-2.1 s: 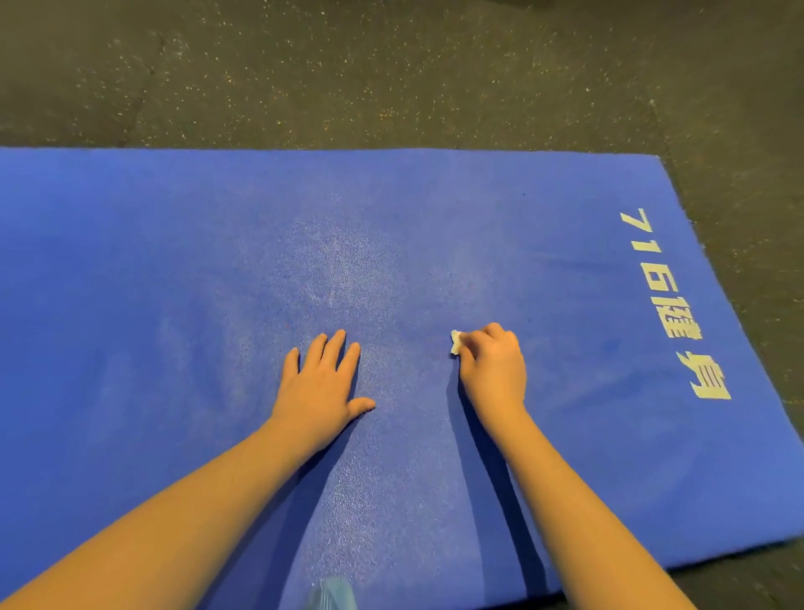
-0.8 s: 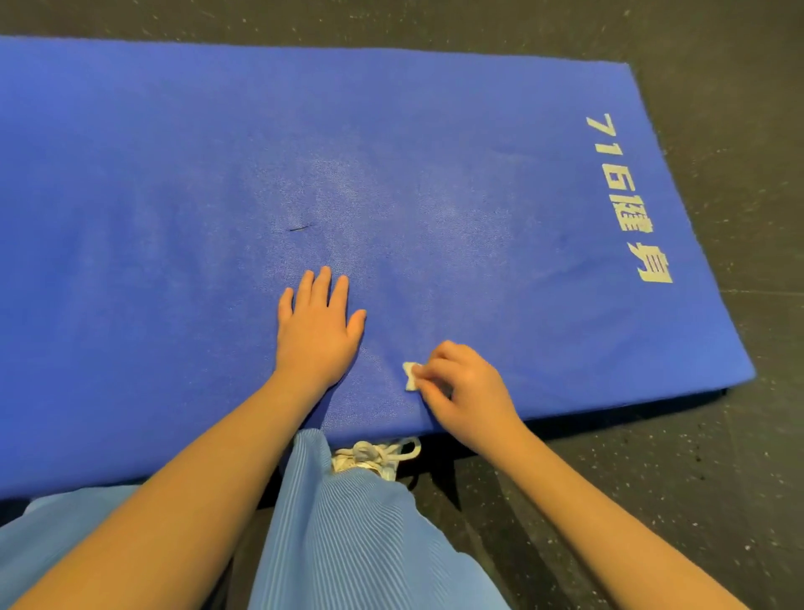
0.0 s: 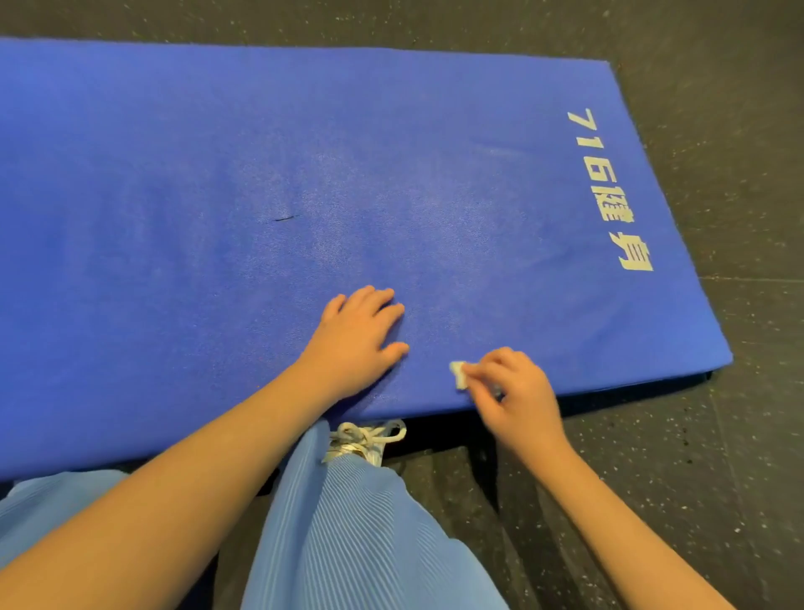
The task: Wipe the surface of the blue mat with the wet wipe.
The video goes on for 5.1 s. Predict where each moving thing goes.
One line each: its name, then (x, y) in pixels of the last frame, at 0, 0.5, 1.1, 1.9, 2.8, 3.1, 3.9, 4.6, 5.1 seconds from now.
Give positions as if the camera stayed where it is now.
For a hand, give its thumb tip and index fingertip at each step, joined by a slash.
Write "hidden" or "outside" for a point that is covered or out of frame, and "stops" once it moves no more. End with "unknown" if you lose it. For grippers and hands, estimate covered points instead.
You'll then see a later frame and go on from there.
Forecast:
white wet wipe: (460, 374) (507, 376) (483, 331) (258, 360) (286, 324) (284, 298) (271, 248) (243, 253) (266, 196)
blue gym mat: (320, 234) (320, 236) (286, 213) (111, 232) (151, 235) stops
left hand: (416, 343)/(403, 307) (418, 412)/(426, 320) (356, 367)/(354, 330) (90, 392)/(116, 383) (190, 374)/(185, 348) (191, 374)/(186, 352) (196, 346)/(184, 324) (191, 307)/(184, 281) (203, 309)/(188, 294)
right hand: (470, 372)/(467, 376) (502, 401)/(502, 372) (501, 353)/(488, 317) (279, 391)/(262, 361) (278, 325)/(306, 339) (285, 294)/(303, 300) (283, 250)/(289, 261) (259, 258)/(269, 263) (282, 201)/(285, 209)

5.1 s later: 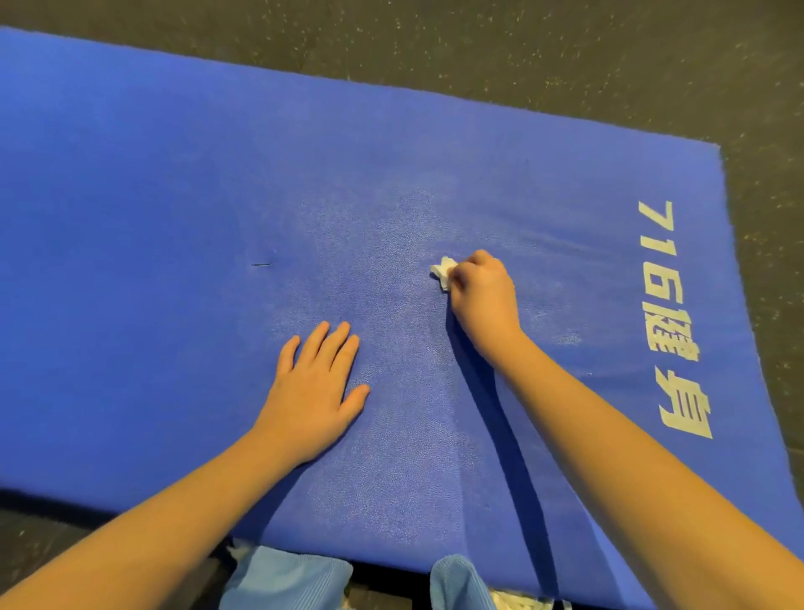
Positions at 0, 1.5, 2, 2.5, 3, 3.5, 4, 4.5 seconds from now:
white wet wipe: (443, 273) (478, 226) (461, 213) (502, 158) (479, 123) (530, 123) (524, 146) (497, 194)
left hand: (364, 389)/(345, 357) (379, 306)/(366, 281) (410, 262)/(396, 227) (425, 245)/(410, 215) (418, 250)/(404, 215) (433, 237)/(404, 215) (428, 245)/(404, 217) (425, 253)/(408, 225)
right hand: (458, 282)/(458, 290) (475, 228)/(488, 250) (461, 225)/(473, 235) (506, 162)/(507, 176) (487, 141)/(482, 141) (542, 129)/(534, 132) (529, 161)/(520, 168) (503, 198)/(513, 216)

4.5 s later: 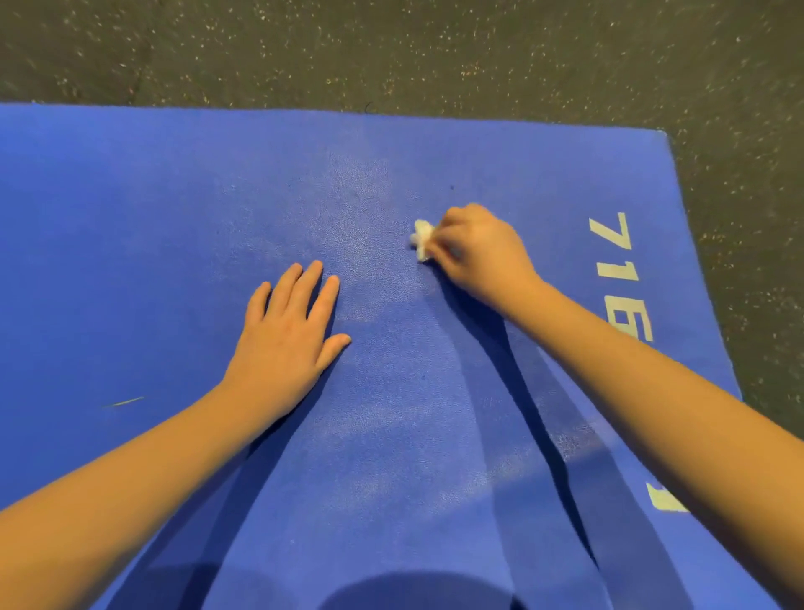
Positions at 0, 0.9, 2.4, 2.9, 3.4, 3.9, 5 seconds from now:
white wet wipe: (422, 240) (437, 277) (419, 452) (450, 446) (428, 534) outside outside
left hand: (344, 336)/(320, 292) (340, 384)/(311, 328) (329, 546)/(303, 462) outside/(327, 479) outside/(347, 496) outside/(349, 511) outside/(388, 526)
right hand: (429, 247)/(446, 263) (446, 274)/(451, 283) (437, 459)/(457, 472) (462, 449)/(471, 465) (444, 537)/(453, 547) outside outside

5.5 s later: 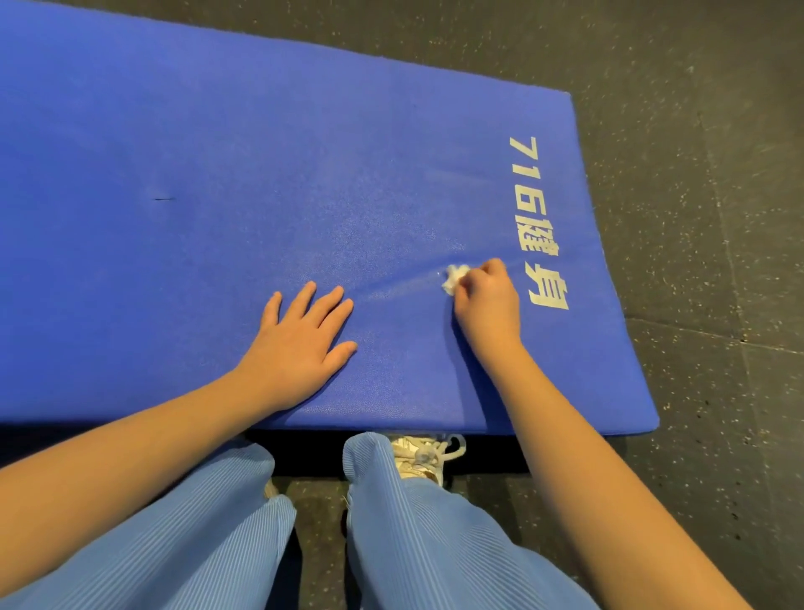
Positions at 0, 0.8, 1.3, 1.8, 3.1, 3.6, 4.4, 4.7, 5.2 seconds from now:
white wet wipe: (455, 278) (482, 251) (444, 245) (419, 235) (430, 152) (453, 126) (441, 72) (479, 76) (470, 86)
left hand: (352, 346)/(349, 297) (357, 310)/(357, 272) (355, 322)/(340, 302) (355, 269)/(347, 246) (348, 225)/(362, 194) (399, 152)/(385, 130) stops
right hand: (460, 276)/(467, 294) (485, 256)/(489, 268) (439, 264)/(443, 268) (420, 250)/(433, 259) (429, 161)/(433, 168) (455, 130)/(454, 137) (448, 93)/(441, 100) (485, 89)/(482, 87) (453, 121)/(467, 96)

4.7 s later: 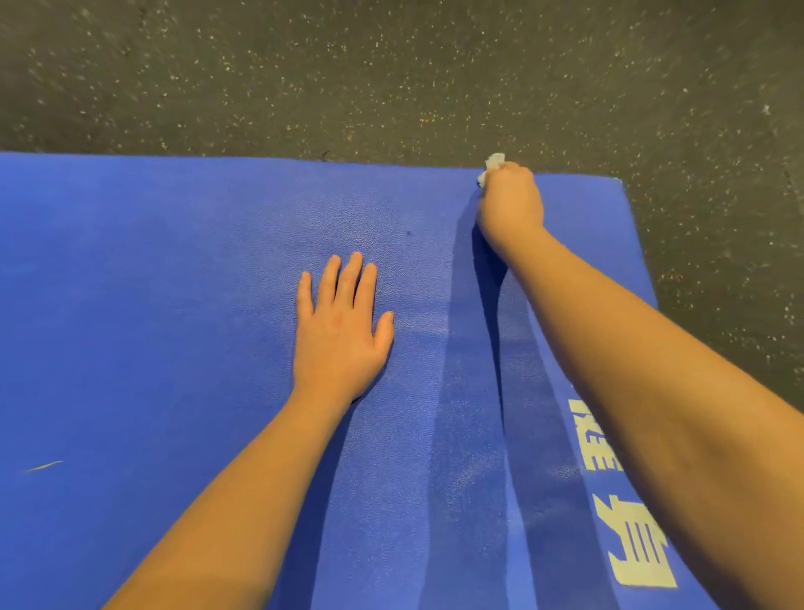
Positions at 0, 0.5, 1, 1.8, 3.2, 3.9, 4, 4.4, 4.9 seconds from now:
white wet wipe: (491, 169) (482, 199) (513, 226) (491, 299) (491, 419) (476, 541) (517, 491) (517, 578) outside
left hand: (385, 310)/(363, 271) (383, 310)/(359, 271) (390, 326)/(363, 289) (398, 371)/(369, 327) (409, 489)/(381, 431) (420, 551)/(393, 492) (420, 544)/(396, 487) (421, 595)/(396, 534) outside/(400, 541)
right hand: (501, 188)/(496, 180) (462, 249)/(478, 206) (516, 245)/(513, 258) (490, 297)/(497, 301) (501, 424)/(509, 435) (489, 546)/(496, 552) (528, 496)/(536, 506) (526, 583)/(530, 590) outside

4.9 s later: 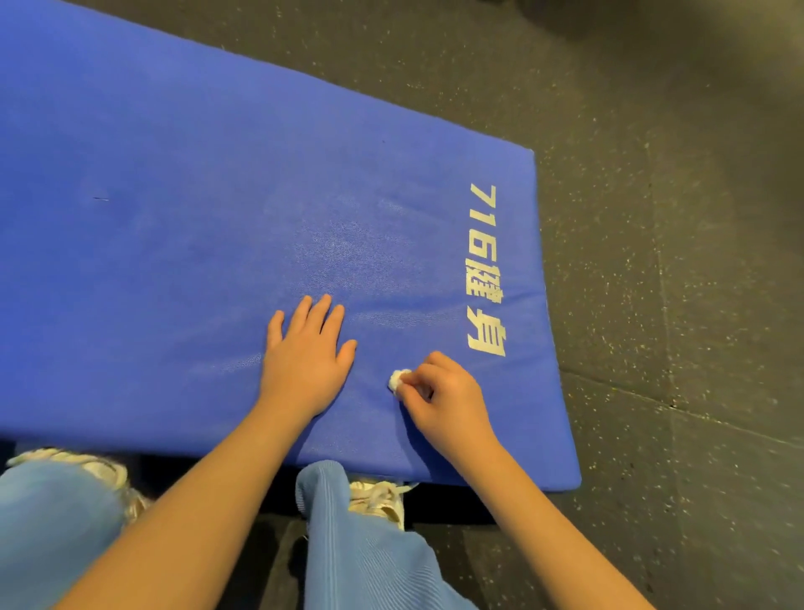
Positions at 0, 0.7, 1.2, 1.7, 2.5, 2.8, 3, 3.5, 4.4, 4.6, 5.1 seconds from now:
white wet wipe: (400, 381) (431, 409) (413, 365) (437, 301) (467, 267) (440, 267) (443, 249) (419, 246) (435, 192) (441, 165) (436, 142)
left hand: (349, 335)/(336, 300) (346, 337)/(336, 301) (369, 340)/(346, 301) (374, 345)/(358, 315) (388, 300)/(374, 274) (385, 301)/(371, 281) (383, 302)/(369, 282) (382, 275)/(365, 257) (385, 230)/(369, 212) (400, 199)/(385, 176) (402, 198)/(386, 178)
right hand: (399, 380)/(409, 395) (432, 407)/(444, 431) (413, 369)/(417, 377) (444, 307)/(448, 312) (471, 273)/(475, 281) (445, 283)/(451, 283) (439, 265)/(440, 267) (422, 260)/(427, 264) (441, 196)/(448, 207) (444, 173)/(445, 183) (447, 138)/(445, 141)

